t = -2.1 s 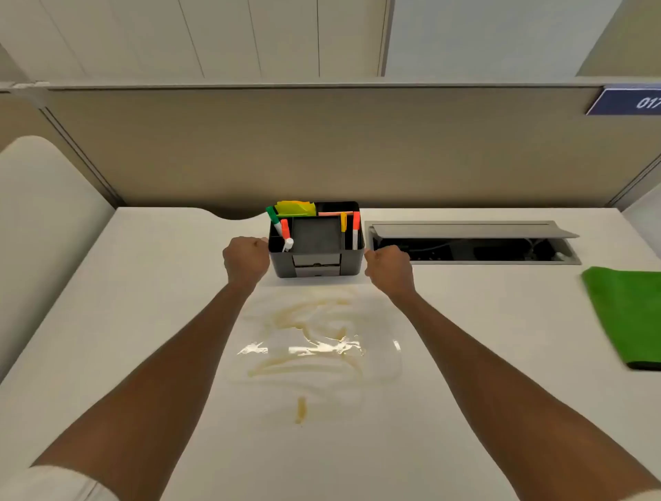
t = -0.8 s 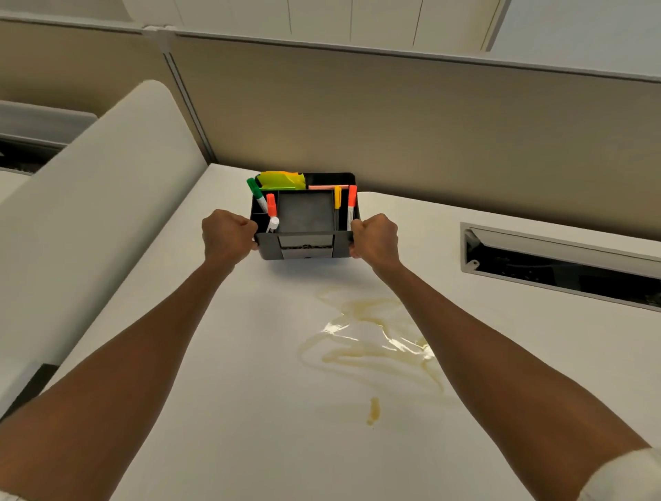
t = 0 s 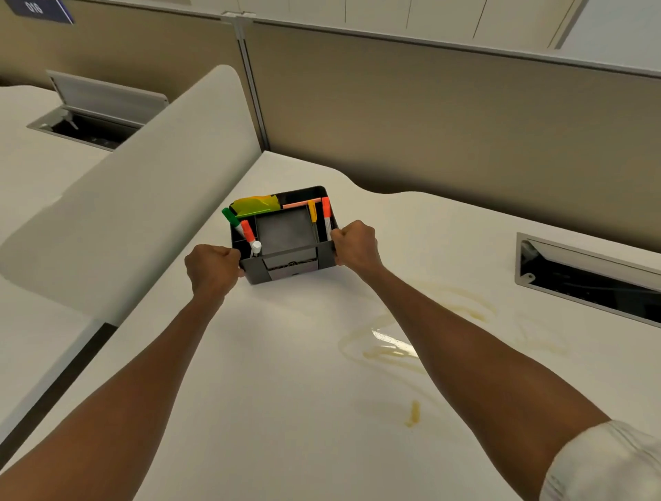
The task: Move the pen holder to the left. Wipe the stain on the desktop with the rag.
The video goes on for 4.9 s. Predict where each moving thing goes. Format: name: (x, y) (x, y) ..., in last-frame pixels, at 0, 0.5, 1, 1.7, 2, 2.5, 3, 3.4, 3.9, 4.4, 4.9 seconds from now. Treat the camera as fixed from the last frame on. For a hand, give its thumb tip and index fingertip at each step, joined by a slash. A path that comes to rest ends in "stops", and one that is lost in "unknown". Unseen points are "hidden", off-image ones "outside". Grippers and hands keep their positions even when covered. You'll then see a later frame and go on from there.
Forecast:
green rag with black trim: outside outside outside outside outside outside (545, 356) (541, 356) (560, 359) (539, 337) (417, 292)
left hand: (231, 254)/(240, 260) (255, 261)/(250, 253) (380, 300)/(365, 266) (578, 363)/(555, 316) (594, 373)/(569, 326) (551, 356)/(528, 312) (386, 324)/(364, 285) (315, 329)/(302, 297) (286, 326)/(269, 297) stops
right hand: (338, 230)/(338, 249) (369, 231)/(368, 250) (536, 319)/(552, 299) outside outside outside (587, 362)/(577, 353) (533, 388)/(569, 343) (526, 372)/(550, 362) (508, 336)/(514, 311) (392, 296)/(393, 279)

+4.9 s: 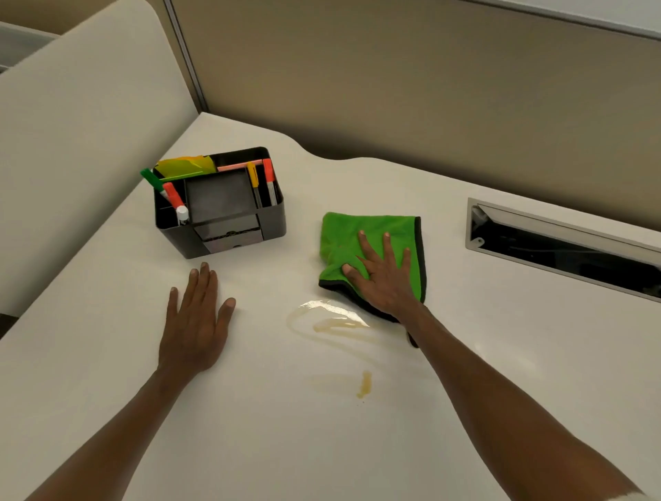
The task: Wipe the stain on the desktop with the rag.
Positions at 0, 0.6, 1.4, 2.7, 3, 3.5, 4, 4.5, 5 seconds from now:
green rag with black trim: (374, 263) (310, 319) (448, 362) (342, 283) (421, 279) (486, 351) (346, 399) (320, 318) (352, 247)
left hand: (228, 302)/(210, 273) (226, 304)/(209, 274) (228, 305)/(207, 275) (217, 299)/(199, 271) stops
right hand: (343, 265)/(345, 249) (289, 356)/(280, 322) (427, 377)/(437, 338) (313, 300)/(314, 270) (397, 292)/(397, 264) (456, 367)/(458, 331) (283, 437)/(309, 374) (272, 332)/(280, 299) (308, 248)/(319, 224)

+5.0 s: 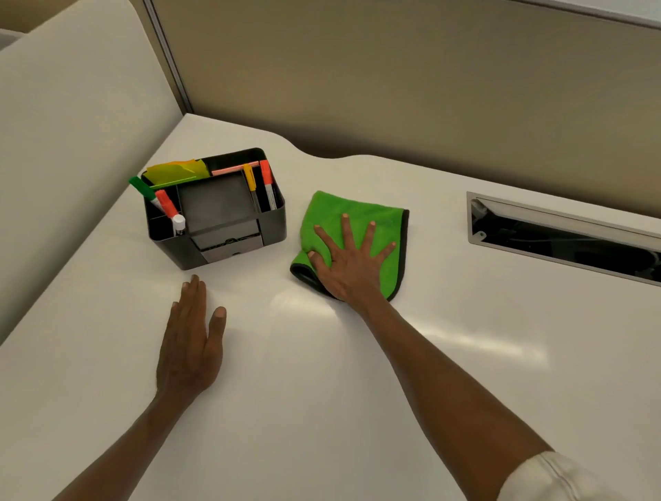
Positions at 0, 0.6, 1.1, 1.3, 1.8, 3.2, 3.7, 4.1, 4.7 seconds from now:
green rag with black trim: (352, 247) (435, 250) (563, 336) (576, 385) (366, 316) (537, 470) outside (380, 442) (283, 331)
left hand: (218, 313)/(198, 280) (222, 311)/(199, 280) (216, 305)/(191, 277) (223, 310)/(194, 279) (170, 372)/(154, 328) (184, 370)/(172, 335) (196, 389)/(177, 347) (215, 363)/(201, 326) (214, 347)/(214, 311)
right hand: (311, 251)/(320, 226) (401, 253)/(405, 229) (518, 330)/(524, 303) (525, 372)/(535, 343) (321, 317)/(331, 286) (488, 470)/(491, 422) outside/(485, 450) (309, 468)/(341, 401) (235, 357)/(243, 315)

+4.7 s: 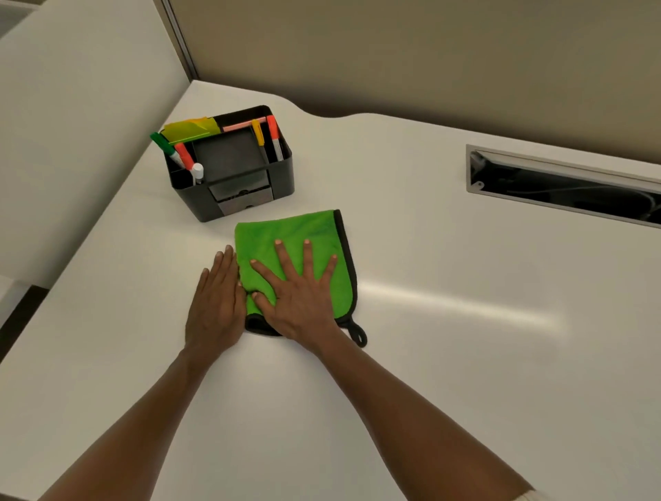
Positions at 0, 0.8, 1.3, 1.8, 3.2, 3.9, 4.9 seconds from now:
green rag with black trim: (295, 272) (350, 212) (482, 235) (537, 311) (416, 330) (490, 347) outside
left hand: (236, 285)/(233, 256) (241, 285)/(233, 257) (242, 283)/(234, 256) (244, 284)/(231, 255) (400, 334)/(379, 291) (521, 360)/(486, 347) outside
right hand: (255, 292)/(259, 259) (321, 215)/(323, 192) (451, 235)/(458, 214) (499, 298)/(517, 277) (405, 369)/(406, 326) (574, 375)/(620, 362) outside

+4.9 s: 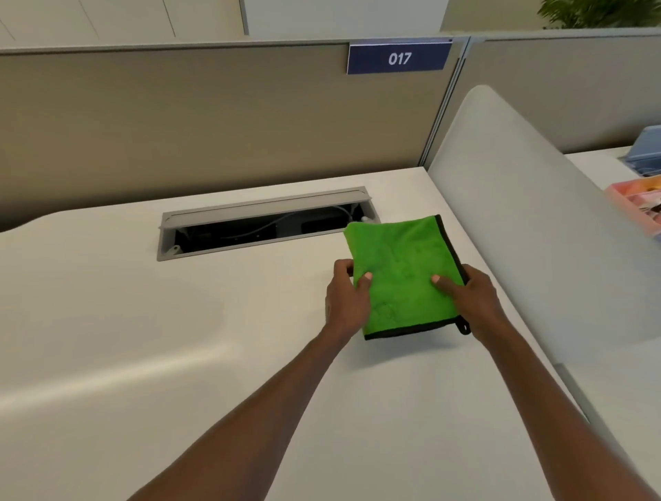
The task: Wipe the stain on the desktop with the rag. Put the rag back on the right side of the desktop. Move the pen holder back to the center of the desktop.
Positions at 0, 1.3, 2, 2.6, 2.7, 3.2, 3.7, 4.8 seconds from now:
black pen holder with markers: outside outside outside outside outside outside (75, 241) (121, 233)
green rag with black trim: (407, 276) (412, 253) stops
left hand: (366, 273)/(358, 268) (357, 319)/(345, 297) outside outside outside outside outside (3, 246)/(14, 258)
right hand: (434, 278)/(441, 274) (438, 256)/(442, 241) (13, 302)/(22, 324) outside outside outside (89, 238)/(93, 261) (135, 229)/(140, 250)

